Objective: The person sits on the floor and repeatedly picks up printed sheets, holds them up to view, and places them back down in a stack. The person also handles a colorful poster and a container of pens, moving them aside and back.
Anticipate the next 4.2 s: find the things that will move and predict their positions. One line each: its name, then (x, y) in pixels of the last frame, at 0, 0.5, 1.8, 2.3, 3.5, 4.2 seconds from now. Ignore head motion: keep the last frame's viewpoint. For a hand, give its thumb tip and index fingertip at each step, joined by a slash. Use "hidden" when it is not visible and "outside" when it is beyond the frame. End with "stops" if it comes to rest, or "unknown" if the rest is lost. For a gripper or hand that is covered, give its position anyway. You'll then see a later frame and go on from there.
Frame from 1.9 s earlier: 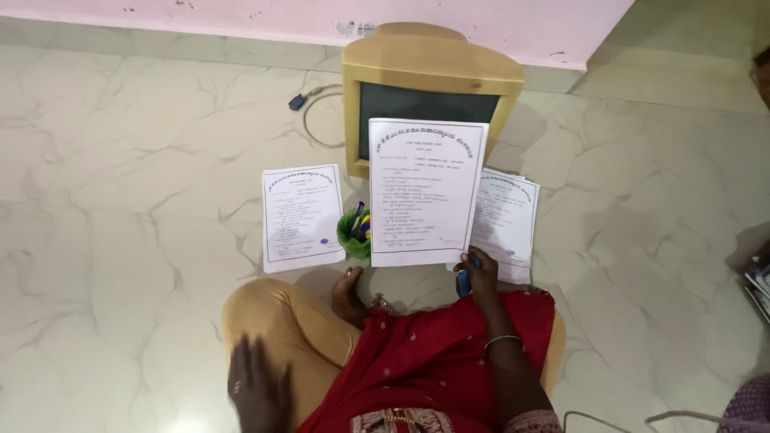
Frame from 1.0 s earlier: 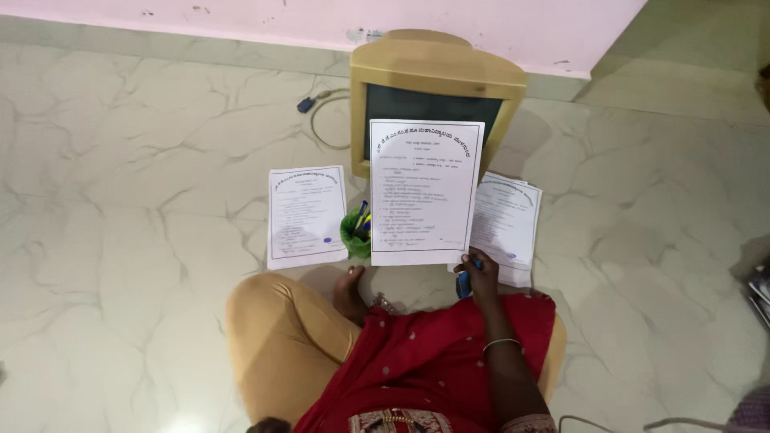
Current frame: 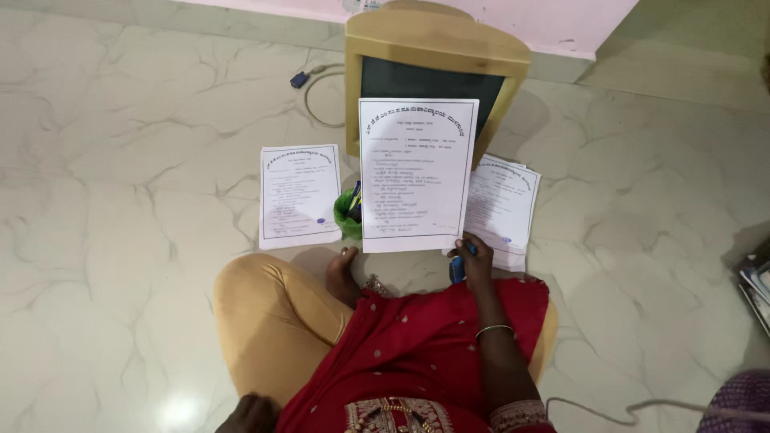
left hand: (332, 331)/(329, 315) (247, 297)/(244, 299) (354, 280)/(357, 271) (378, 268)/(375, 253) (370, 244)/(372, 233) (371, 244)/(372, 234)

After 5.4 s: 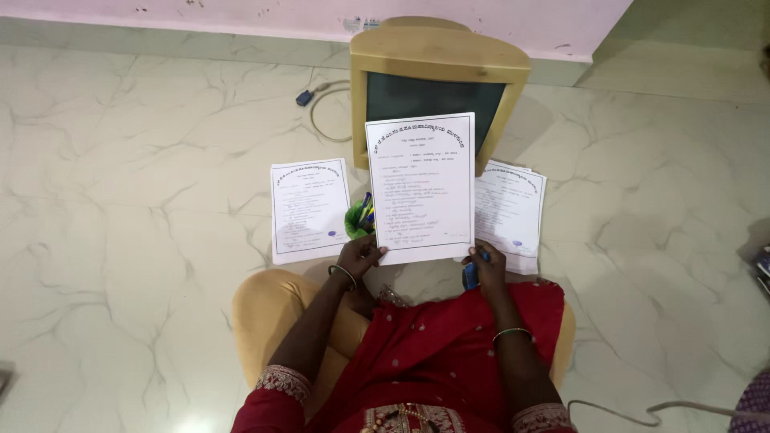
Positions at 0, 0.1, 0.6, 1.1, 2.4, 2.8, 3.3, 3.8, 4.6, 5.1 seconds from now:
white printed sheet: (422, 189) (423, 188) (448, 177) (587, 190) (504, 204) stops
white printed sheet with purple seal: (310, 209) (310, 209) (310, 209) (310, 209) (310, 209) (316, 215) (311, 202) (293, 154) (342, 144) (341, 145)
small blue hand stamp: (473, 271) (473, 271) (484, 268) (558, 281) hidden (538, 286) (536, 272) (535, 264) (521, 244) (522, 242)
left hand: (385, 250)/(384, 241) (386, 249)/(384, 240) (384, 250)/(382, 238) (380, 253)/(381, 240) (285, 238)/(268, 239) (284, 242)/(272, 243) (283, 224)/(278, 224) (276, 202)/(271, 195) (311, 203)/(316, 203) (312, 203)/(318, 205)
right hand: (470, 248)/(470, 240) (470, 248)/(471, 241) (488, 246)/(490, 239) (580, 263)/(580, 256) (547, 258)/(547, 261) (542, 260)/(542, 259) (534, 250)/(535, 250) (533, 241)/(533, 241) (511, 233)/(513, 232) (512, 230)/(511, 230)

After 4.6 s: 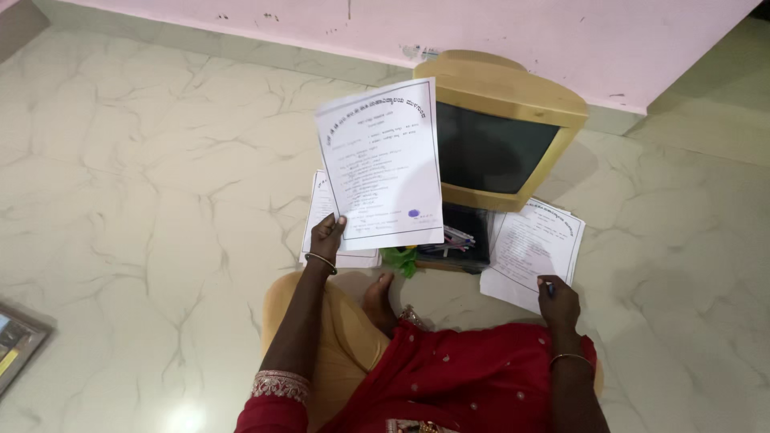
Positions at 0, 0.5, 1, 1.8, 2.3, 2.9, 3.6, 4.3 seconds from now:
white printed sheet with purple seal: (384, 166) (383, 167) (384, 166) (382, 167) (379, 165) (380, 167) (381, 167) (405, 185)
small blue hand stamp: (549, 292) (551, 290) (554, 290) (551, 297) (522, 298) (506, 291) (506, 290) (497, 290)
right hand: (540, 279)/(542, 279) (541, 276)/(540, 275) (546, 275)/(545, 274) (547, 274)/(546, 272) (521, 272)/(520, 266) (495, 277)/(493, 277) (493, 275)/(492, 275) (485, 277)/(483, 275)

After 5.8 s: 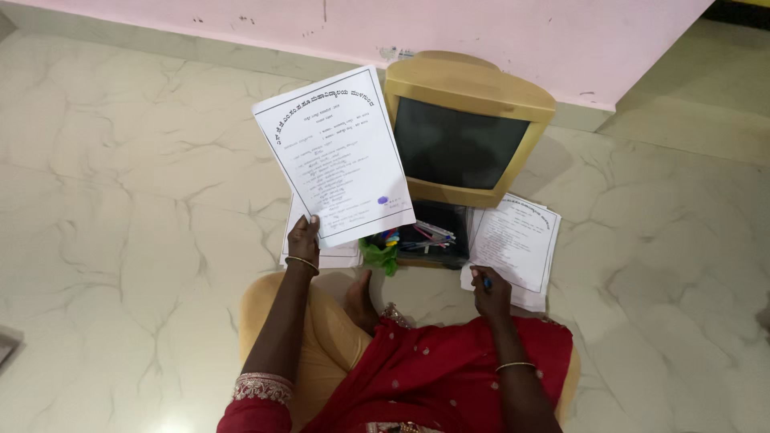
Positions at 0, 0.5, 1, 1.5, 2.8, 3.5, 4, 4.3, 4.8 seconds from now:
white printed sheet with purple seal: (337, 156) (343, 160) (421, 206) (444, 232) stops
small blue hand stamp: (486, 285) (483, 287) (476, 298) (491, 301) stops
left hand: (316, 218)/(320, 216) (319, 220)/(322, 216) (379, 245)/(380, 251) (398, 265)/(401, 259) (402, 273)/(397, 268) stops
right hand: (474, 270)/(472, 268) (472, 271)/(471, 269) (479, 277)/(472, 269) (477, 288)/(476, 279) (482, 289)/(486, 279) stops

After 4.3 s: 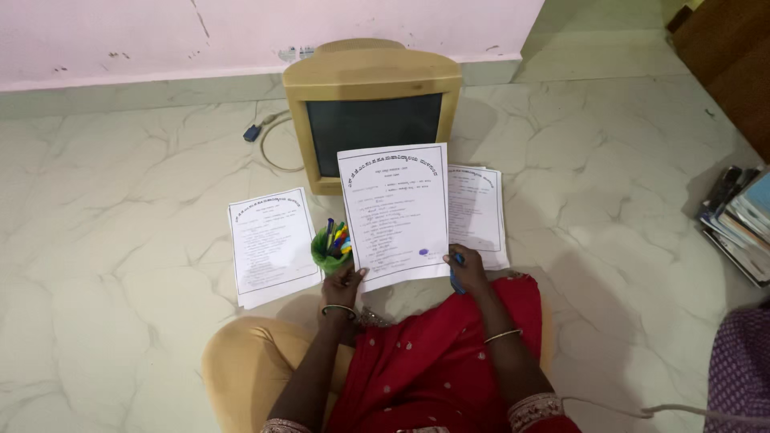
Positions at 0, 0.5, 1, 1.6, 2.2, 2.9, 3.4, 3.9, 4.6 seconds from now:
white printed sheet with purple seal: (397, 215) (399, 213) (399, 211) (400, 211) (400, 210) (398, 209) (402, 207) (409, 200) (505, 190)
small blue hand stamp: (456, 275) (457, 275) (458, 274) (457, 273) (457, 273) (457, 273) (458, 272) (461, 270) (523, 270)
left hand: (364, 269)/(355, 261) (365, 271)/(356, 263) (368, 272)/(360, 263) (365, 272)/(356, 264) (364, 271)/(355, 262) (365, 271)/(358, 268) (364, 271)/(356, 261) (359, 269)/(358, 259) (320, 252)/(323, 248)
right hand: (443, 256)/(446, 248) (444, 256)/(445, 251) (447, 253)/(449, 246) (447, 253)/(449, 248) (447, 252)/(447, 247) (447, 250)/(447, 245) (448, 251)/(446, 244) (454, 246)/(453, 241) (529, 246)/(530, 240)

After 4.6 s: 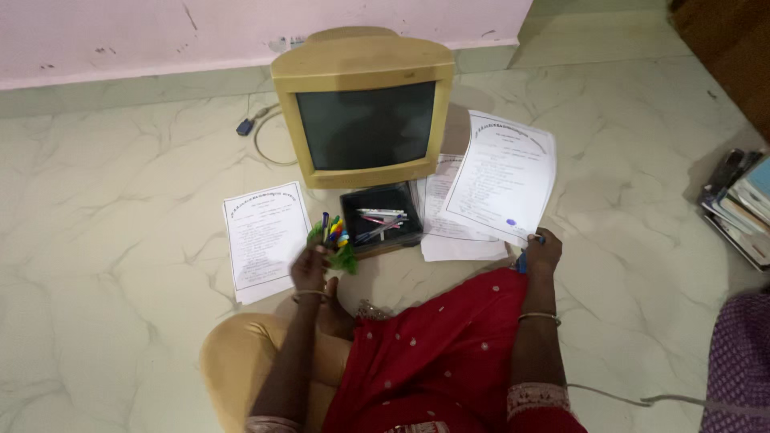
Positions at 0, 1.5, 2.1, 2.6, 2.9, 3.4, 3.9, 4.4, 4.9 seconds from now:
white printed sheet with purple seal: (503, 178) (464, 206) stops
white printed sheet: (267, 239) (274, 241) (231, 195) (302, 187) (367, 203) (390, 214) stops
small blue hand stamp: (525, 259) (517, 261) (509, 255) (489, 246) (442, 282) stops
left hand: (320, 248)/(323, 245) (254, 275)/(251, 275) (224, 248)/(217, 245) (279, 246)/(280, 248) (333, 251)/(335, 251) (351, 262)/(353, 256) (352, 262)/(350, 256) stops
right hand: (530, 234)/(531, 228) (513, 230)/(517, 237) (505, 223)/(507, 223) (475, 219)/(475, 215) (429, 258)/(426, 252) (431, 261)/(434, 261) (433, 255)/(435, 253) stops

